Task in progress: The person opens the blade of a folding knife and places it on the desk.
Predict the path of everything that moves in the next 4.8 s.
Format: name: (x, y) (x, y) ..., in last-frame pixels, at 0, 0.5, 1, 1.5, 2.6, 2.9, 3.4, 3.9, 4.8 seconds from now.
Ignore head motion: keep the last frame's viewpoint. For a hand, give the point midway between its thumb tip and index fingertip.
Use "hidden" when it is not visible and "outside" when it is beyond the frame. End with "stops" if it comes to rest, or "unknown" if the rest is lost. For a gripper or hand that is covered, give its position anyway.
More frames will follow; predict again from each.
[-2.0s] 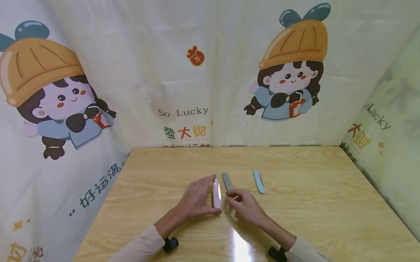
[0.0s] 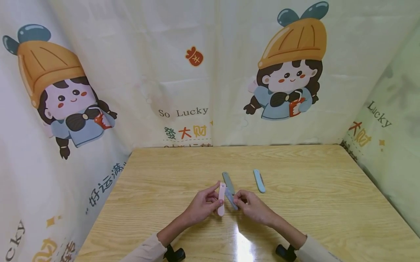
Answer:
pink folding knife: (222, 199) (220, 202) (221, 206) (222, 209) (229, 220) (228, 220) (224, 208) (217, 194) (205, 180)
left hand: (222, 193) (221, 197) (222, 202) (224, 207) (230, 220) (231, 220) (225, 209) (218, 193) (207, 181)
right hand: (234, 203) (239, 199) (241, 193) (241, 188) (237, 191) (236, 190) (244, 181) (243, 196) (240, 203)

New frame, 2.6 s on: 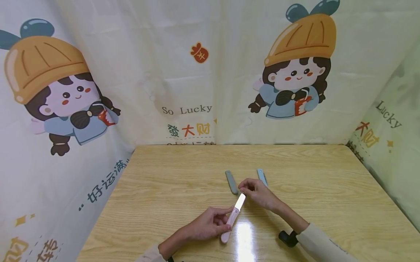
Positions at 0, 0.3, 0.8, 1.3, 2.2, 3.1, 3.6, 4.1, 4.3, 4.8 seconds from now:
pink folding knife: (232, 220) (231, 220) (227, 208) (220, 193) (208, 179) stops
left hand: (233, 220) (234, 219) (228, 209) (221, 192) (210, 180) (208, 176) (222, 174) (233, 182) stops
right hand: (240, 191) (240, 190) (247, 180) (246, 196) (244, 203) (245, 205) (243, 206) (241, 207) (240, 210) (243, 192)

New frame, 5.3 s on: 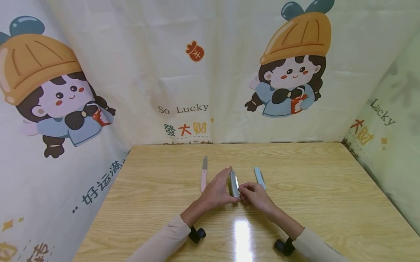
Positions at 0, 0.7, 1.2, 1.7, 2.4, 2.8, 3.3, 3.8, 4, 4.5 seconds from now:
gray-green folding knife: (234, 185) (235, 187) (234, 190) (231, 188) (231, 186) (232, 190) (232, 196) (236, 202) (236, 204) (240, 206)
left hand: (236, 184) (237, 187) (233, 184) (232, 182) (232, 182) (234, 186) (234, 193) (238, 199) (240, 201) (244, 206)
right hand: (239, 190) (244, 192) (245, 192) (244, 189) (244, 191) (248, 190) (251, 187) (252, 185) (251, 183) (247, 182)

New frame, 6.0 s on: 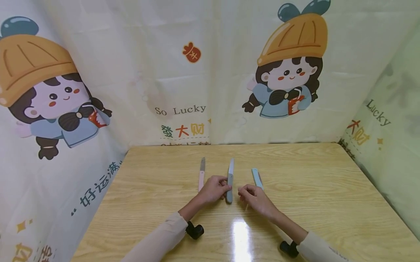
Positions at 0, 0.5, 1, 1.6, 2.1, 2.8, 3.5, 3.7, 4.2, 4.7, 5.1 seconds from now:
light blue folding knife: (257, 179) (257, 179) (257, 179) (257, 179) (257, 183) (256, 181) (255, 187) (249, 194) (241, 199) stops
left hand: (232, 186) (229, 178) (227, 175) (227, 178) (230, 187) (234, 193) (237, 194) (240, 194) stops
right hand: (240, 194) (236, 199) (237, 198) (243, 191) (252, 185) (256, 182) (252, 186) (246, 192) (237, 198) (243, 201) (246, 206)

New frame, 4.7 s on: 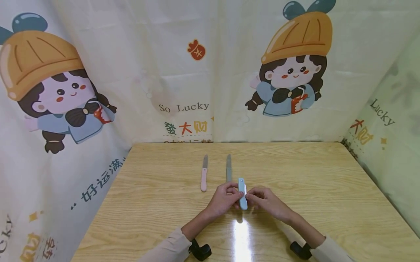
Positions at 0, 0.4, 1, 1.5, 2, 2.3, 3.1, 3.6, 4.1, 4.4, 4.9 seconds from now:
light blue folding knife: (243, 194) (244, 195) (244, 195) (238, 189) (239, 189) (239, 189) (239, 197) (242, 205) (245, 210) (247, 212) (250, 212)
left hand: (243, 192) (244, 193) (245, 193) (239, 188) (240, 187) (239, 187) (240, 197) (245, 208) (247, 216) (248, 224) (252, 222)
right hand: (246, 198) (249, 203) (251, 201) (251, 202) (252, 203) (256, 200) (262, 189) (261, 186) (256, 184) stops

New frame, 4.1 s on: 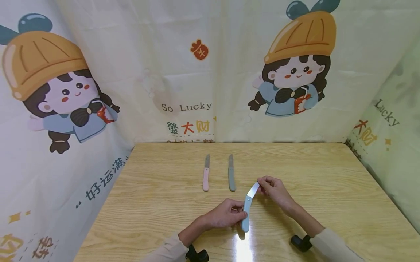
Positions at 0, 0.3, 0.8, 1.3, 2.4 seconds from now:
light blue folding knife: (247, 210) (249, 212) (252, 212) (249, 198) (254, 175)
left hand: (249, 216) (250, 224) (253, 222) (251, 206) (249, 209)
right hand: (258, 184) (257, 185) (256, 184) (248, 200) (256, 178)

